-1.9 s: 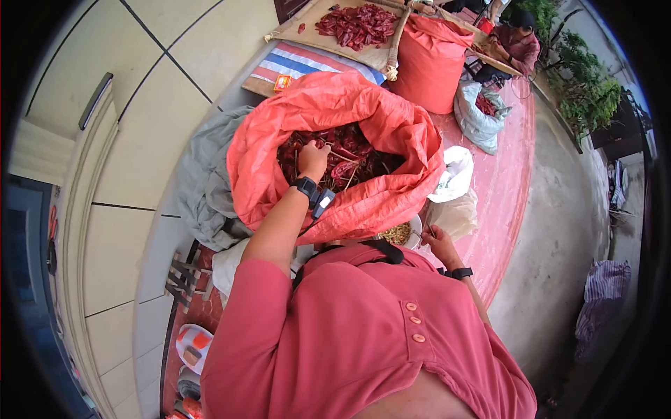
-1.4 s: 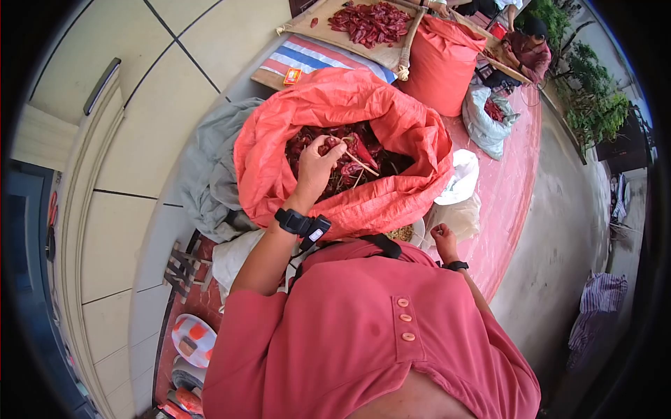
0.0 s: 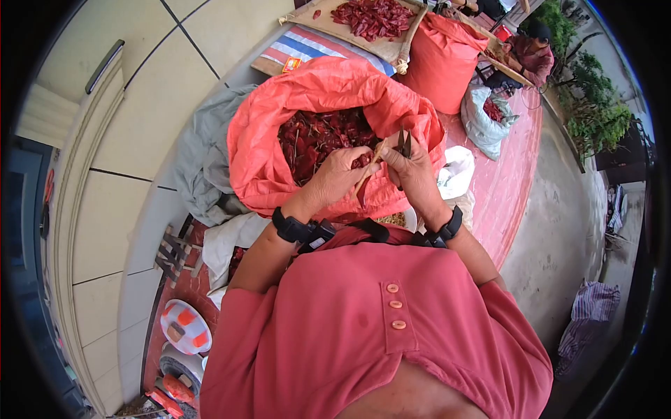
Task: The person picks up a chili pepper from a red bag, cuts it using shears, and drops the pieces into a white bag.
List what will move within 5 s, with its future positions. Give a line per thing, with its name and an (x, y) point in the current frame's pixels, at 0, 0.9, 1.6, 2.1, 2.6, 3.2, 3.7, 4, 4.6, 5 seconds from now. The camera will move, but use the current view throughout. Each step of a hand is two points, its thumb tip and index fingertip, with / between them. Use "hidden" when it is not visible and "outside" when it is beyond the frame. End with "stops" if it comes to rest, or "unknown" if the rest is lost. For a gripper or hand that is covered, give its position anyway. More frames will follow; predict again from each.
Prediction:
small shears with blue handles: (404, 150) (398, 172) (432, 218) (438, 227) (448, 229) (353, 137) (377, 137) (373, 153) (367, 165) (415, 159)
dried red chili with long stem: (363, 161) (338, 169) (254, 248) hidden hidden hidden hidden hidden hidden hidden
small bunch of dried red chilies: hidden hidden hidden hidden (313, 140) (328, 140) (345, 144) (354, 151) (344, 167) (335, 168)
left hand: (377, 168)/(371, 153) (346, 172)/(338, 169) (260, 251)/(255, 241) (269, 215)/(265, 211) (319, 141)/(312, 145) (326, 143)/(322, 140) (354, 152)/(351, 131) (363, 149)/(363, 147) (349, 176)/(345, 170) (339, 173)/(343, 163)
right hand: (383, 150)/(384, 153) (380, 167)/(382, 160) (429, 216)/(432, 213) (432, 225)/(432, 226) (442, 223)/(441, 223) (336, 145)/(333, 134) (352, 145)/(354, 140) (364, 150)/(365, 143) (355, 151)/(351, 156) (397, 160)/(399, 164)

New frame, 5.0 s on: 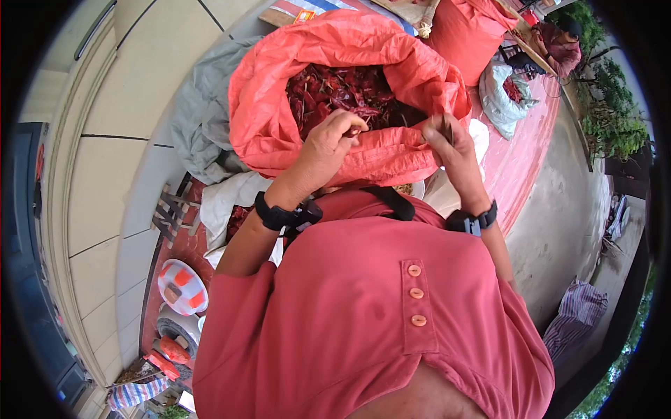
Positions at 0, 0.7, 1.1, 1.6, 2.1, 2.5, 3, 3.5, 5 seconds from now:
small shears with blue handles: (447, 132) (436, 202) (453, 150) (394, 102) (410, 96) (409, 104) (402, 125) (442, 190) (400, 105)
small bunch of dried red chilies: (352, 131) (351, 102) (328, 76) (335, 82) (370, 106) (365, 119) (361, 131) (299, 107) (358, 117)
left hand: (357, 138)/(363, 126) (362, 120)/(359, 109) (344, 78)/(338, 76) (347, 83)/(345, 85) (383, 110)/(374, 94) (379, 124)/(379, 112) (373, 146)/(371, 133) (315, 112)/(306, 110) (374, 127)/(372, 115)
right hand: (427, 131)/(428, 136) (429, 200)/(428, 199) (433, 149)/(433, 141) (372, 95)/(372, 85) (383, 97)/(384, 95) (383, 101)/(387, 102) (390, 112)/(386, 108) (431, 199)/(432, 193) (370, 103)/(375, 103)

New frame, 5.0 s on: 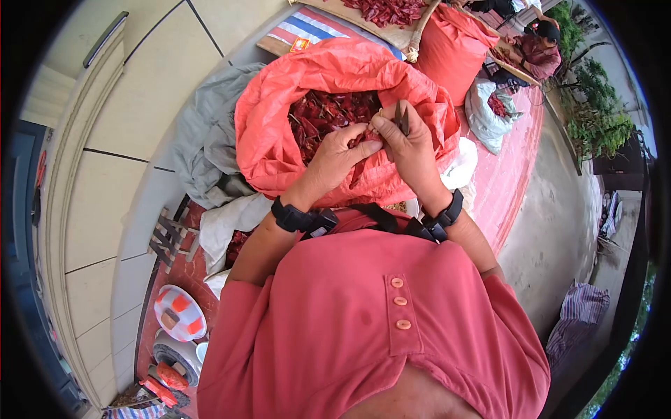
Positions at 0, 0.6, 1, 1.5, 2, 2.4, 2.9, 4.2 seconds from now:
small shears with blue handles: (402, 124) (401, 145) (389, 160) (398, 159) (427, 204) (433, 210) (456, 218) (411, 121)
small bunch of dried red chilies: (365, 135) (363, 154) (357, 171) (357, 186) (264, 230) hidden hidden hidden
small bunch of dried red chilies: hidden hidden hidden hidden hidden hidden (339, 117) (380, 130)
left hand: (379, 144)/(375, 134) (379, 162)/(368, 160) (369, 178)/(368, 179) (369, 192)/(372, 192) (272, 236)/(261, 225) (336, 167)/(334, 162) (348, 138)/(347, 134) (386, 136)/(385, 126)
right hand: (375, 122)/(379, 122) (381, 137)/(380, 144) (375, 152)/(373, 157) (383, 149)/(383, 155) (417, 211)/(420, 206) (427, 211)/(426, 209) (448, 216)/(447, 214) (396, 111)/(396, 115)

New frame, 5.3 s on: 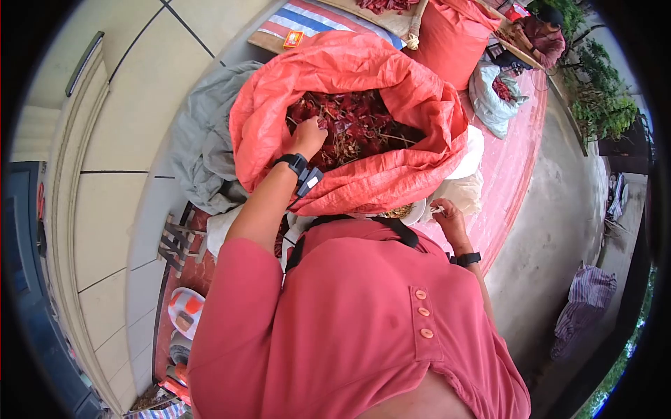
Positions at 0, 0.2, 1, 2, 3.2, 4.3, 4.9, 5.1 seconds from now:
small shears with blue handles: (440, 209) (444, 216) (395, 132) (394, 162) (459, 212) (401, 138) (412, 144) (415, 148)
small bunch of dried red chilies: (321, 124) (309, 124) (347, 156) (359, 174) (371, 143) (363, 137) (372, 154) (374, 158)
left hand: (324, 129)/(319, 121) (321, 128)/(314, 127) (352, 163)/(347, 154) (375, 179)/(376, 182) (374, 151)/(373, 136) (376, 145)/(373, 144) (386, 162)/(384, 159) (390, 165)/(385, 157)
right hand: (433, 214)/(433, 207) (435, 218)/(432, 212) (368, 138)/(370, 138) (382, 153)/(379, 155) (446, 213)/(443, 207) (382, 138)/(382, 128) (396, 137)/(392, 143) (401, 138)/(397, 146)

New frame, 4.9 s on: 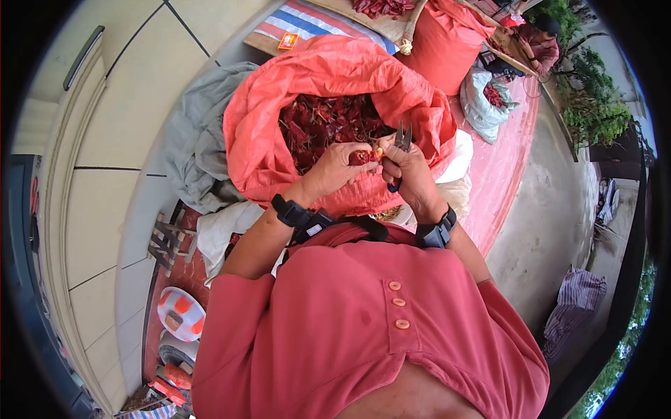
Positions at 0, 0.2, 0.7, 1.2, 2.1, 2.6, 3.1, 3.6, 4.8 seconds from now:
small shears with blue handles: (401, 149) (403, 152) (426, 164) (434, 208) (446, 221) (463, 184) (400, 139) (407, 139) (401, 126)
small bunch of dried red chilies: (362, 157) (364, 161) (324, 161) (248, 246) hidden hidden hidden hidden hidden
dried red chili pepper: hidden hidden hidden hidden (375, 125) (363, 135) (371, 134) (380, 148) (361, 177)
left hand: (376, 166)/(373, 162) (379, 169)/(375, 161) (336, 164)/(330, 160) (258, 250)/(244, 240) (371, 129)/(374, 120) (363, 140)/(362, 125) (370, 142)/(371, 114) (380, 147)/(378, 133) (371, 175)/(362, 173)
right hand: (386, 142)/(381, 148) (390, 143)/(386, 150) (404, 167)/(404, 158) (426, 214)/(423, 210) (439, 222)/(437, 220) (450, 184)/(445, 179) (383, 142)/(378, 135) (388, 136)/(388, 130) (387, 118)/(383, 124)

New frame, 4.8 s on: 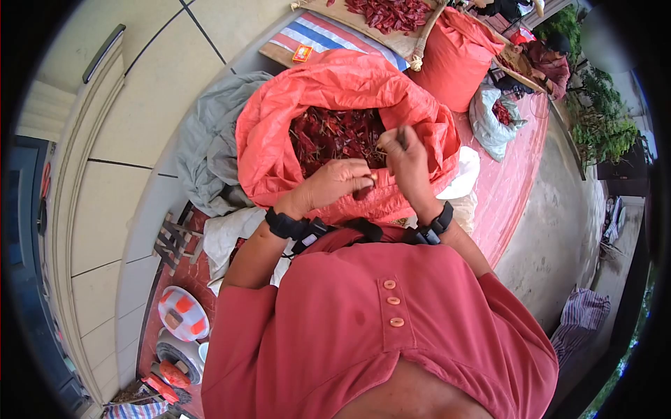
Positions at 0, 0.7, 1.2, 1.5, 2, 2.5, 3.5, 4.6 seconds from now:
small shears with blue handles: (403, 139) (451, 222) (449, 227) (449, 230) (447, 236) (458, 194) (364, 160) (393, 172)
dried red chili pepper: (363, 188) (247, 245) hidden hidden hidden hidden hidden hidden
dried red chili pepper: hidden hidden hidden hidden hidden (317, 147) (336, 155) (370, 168)
left hand: (373, 186)/(364, 184) (254, 252)/(245, 241) (300, 253)/(302, 244) (282, 243)/(283, 238) (306, 145)/(311, 133) (321, 152)/(324, 145) (338, 161)/(339, 148) (365, 167)/(369, 168)
right hand: (390, 131)/(386, 138) (442, 223)/(442, 221) (436, 243)/(437, 240) (441, 242)/(441, 239) (440, 236)/(439, 233) (442, 191)/(439, 186) (347, 162)/(352, 158) (389, 181)/(398, 168)

